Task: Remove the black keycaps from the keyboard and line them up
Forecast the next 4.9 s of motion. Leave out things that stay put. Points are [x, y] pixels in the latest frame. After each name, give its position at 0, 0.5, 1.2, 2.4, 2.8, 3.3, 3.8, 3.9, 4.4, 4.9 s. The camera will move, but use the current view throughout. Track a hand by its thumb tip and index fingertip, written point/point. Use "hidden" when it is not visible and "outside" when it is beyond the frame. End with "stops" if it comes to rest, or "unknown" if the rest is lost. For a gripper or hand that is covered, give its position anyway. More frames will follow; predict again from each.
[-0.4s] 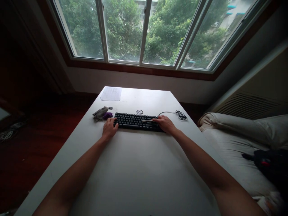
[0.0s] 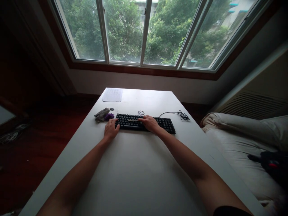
small cleaning brush: [136, 121] [127, 119] [127, 119] [136, 120] [126, 119] [133, 121] [160, 123] [162, 124] [148, 122] [161, 124]
right hand: [143, 122]/[138, 119] [133, 121]/[128, 118] [133, 121]/[129, 121] [143, 122]/[138, 121] [132, 121]/[128, 120] [141, 122]/[136, 120] [168, 125]/[162, 122] [169, 125]/[164, 122] [155, 123]/[150, 121] [169, 125]/[164, 123]

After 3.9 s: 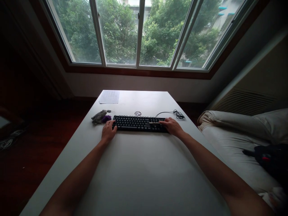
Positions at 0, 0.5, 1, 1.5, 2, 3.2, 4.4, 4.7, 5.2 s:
small cleaning brush: [158, 123] [144, 122] [156, 123] [177, 124] [174, 126] [157, 125] [122, 125] [126, 124] [156, 125]
right hand: [164, 124]/[159, 122] [150, 123]/[145, 121] [164, 124]/[159, 122] [183, 126]/[179, 124] [181, 127]/[177, 125] [163, 126]/[158, 124] [128, 124]/[123, 122] [133, 125]/[128, 122] [164, 126]/[159, 124]

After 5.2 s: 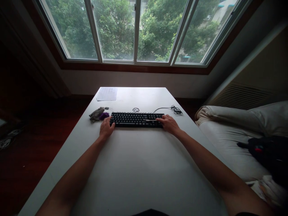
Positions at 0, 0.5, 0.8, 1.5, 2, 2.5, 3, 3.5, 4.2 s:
small cleaning brush: [154, 121] [176, 123] [172, 123] [153, 123] [136, 122] [118, 122] [130, 122] [157, 123] [155, 124]
right hand: [161, 122]/[156, 119] [183, 125]/[179, 122] [178, 125]/[174, 123] [160, 124]/[154, 122] [142, 122]/[137, 120] [124, 122]/[118, 119] [137, 123]/[131, 120] [164, 125]/[158, 122] [163, 126]/[157, 122]

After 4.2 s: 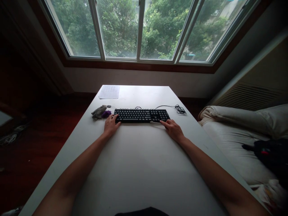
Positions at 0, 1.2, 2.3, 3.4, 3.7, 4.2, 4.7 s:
small cleaning brush: [158, 123] [126, 121] [175, 122] [171, 122] [169, 117] [169, 121] [164, 115]
right hand: [166, 125]/[161, 121] [132, 122]/[131, 122] [179, 126]/[177, 122] [175, 127]/[174, 124] [171, 121]/[171, 119] [172, 127]/[171, 122] [167, 118]/[166, 115]

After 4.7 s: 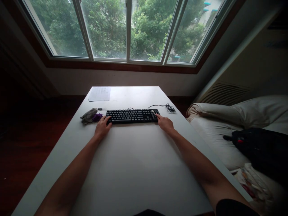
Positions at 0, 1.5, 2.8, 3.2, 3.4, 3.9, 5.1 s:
small cleaning brush: [156, 115] [153, 120] [144, 112] [146, 114] [144, 112] [143, 113] [140, 121]
right hand: [159, 118]/[157, 114] [156, 125]/[155, 120] [147, 114]/[146, 111] [148, 118]/[147, 114] [146, 116]/[145, 112] [144, 116]/[143, 112] [144, 127]/[141, 122]

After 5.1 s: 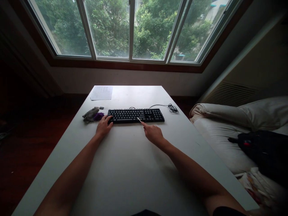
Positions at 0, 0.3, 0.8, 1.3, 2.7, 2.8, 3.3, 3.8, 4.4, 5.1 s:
small cleaning brush: [141, 122] [141, 115] [140, 115] [140, 121] [126, 112] [126, 112] [131, 116] [160, 105] [154, 103] [153, 103]
right hand: [145, 128]/[142, 122] [143, 119]/[142, 115] [142, 119]/[141, 116] [143, 123]/[141, 119] [128, 115]/[127, 113] [128, 115]/[127, 113] [137, 119]/[135, 118] [163, 108]/[162, 107] [159, 101]/[158, 101] [156, 105]/[154, 104]

